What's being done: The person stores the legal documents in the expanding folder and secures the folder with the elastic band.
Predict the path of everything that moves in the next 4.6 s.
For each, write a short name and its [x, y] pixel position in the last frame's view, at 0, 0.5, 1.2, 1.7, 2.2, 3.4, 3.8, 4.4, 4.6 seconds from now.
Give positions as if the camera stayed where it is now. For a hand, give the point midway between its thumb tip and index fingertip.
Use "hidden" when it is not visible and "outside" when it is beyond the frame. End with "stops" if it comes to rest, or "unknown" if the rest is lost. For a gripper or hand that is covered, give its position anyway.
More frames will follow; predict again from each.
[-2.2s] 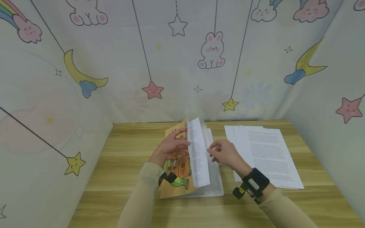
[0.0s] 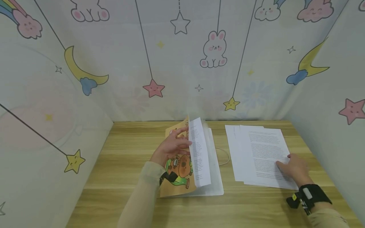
right hand: [280, 160] [279, 160] [282, 164] [283, 163] [283, 164] [290, 163] stops

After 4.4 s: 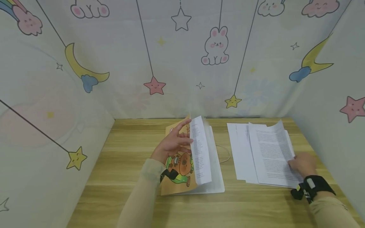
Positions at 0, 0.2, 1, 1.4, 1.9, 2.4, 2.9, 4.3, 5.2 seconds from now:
white printed document: [273, 154] [274, 154] [275, 154] [276, 154] [277, 152] [275, 154] [278, 154] [270, 141] [259, 139]
right hand: [290, 162] [290, 162] [289, 160] [289, 159] [289, 158] [290, 159] [294, 157] [283, 147] [269, 140]

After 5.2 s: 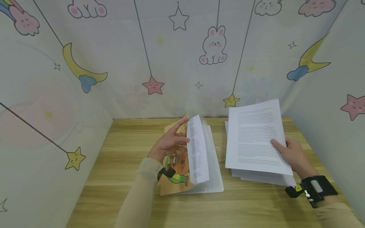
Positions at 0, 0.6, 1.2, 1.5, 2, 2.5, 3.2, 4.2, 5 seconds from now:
white printed document: [257, 137] [252, 135] [244, 135] [240, 137] [236, 140] [231, 143] [226, 145] [224, 145] [219, 147]
right hand: [267, 139] [262, 136] [255, 135] [251, 137] [248, 139] [243, 140] [237, 141] [235, 140] [231, 139]

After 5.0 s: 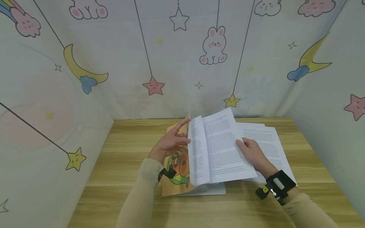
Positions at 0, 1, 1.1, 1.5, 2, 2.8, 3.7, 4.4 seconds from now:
white printed document: [220, 148] [219, 149] [219, 149] [219, 149] [217, 149] [215, 150] [212, 152] [212, 152]
right hand: [231, 139] [231, 139] [231, 140] [232, 139] [230, 140] [229, 145] [223, 148] [220, 148]

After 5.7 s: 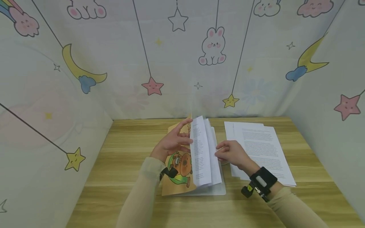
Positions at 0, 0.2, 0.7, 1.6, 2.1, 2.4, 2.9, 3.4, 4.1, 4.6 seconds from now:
right hand: [212, 151] [212, 153] [212, 152] [211, 152] [209, 153] [210, 151] [226, 147] [250, 148] [270, 158] [271, 159]

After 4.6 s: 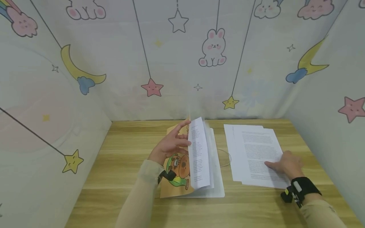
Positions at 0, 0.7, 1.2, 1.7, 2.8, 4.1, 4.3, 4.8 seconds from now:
white printed document: [263, 156] [260, 156] [261, 156] [261, 158] [267, 152] [251, 145] [246, 145] [238, 148]
right hand: [271, 161] [269, 162] [270, 160] [276, 157] [285, 155] [267, 147] [261, 147] [253, 148]

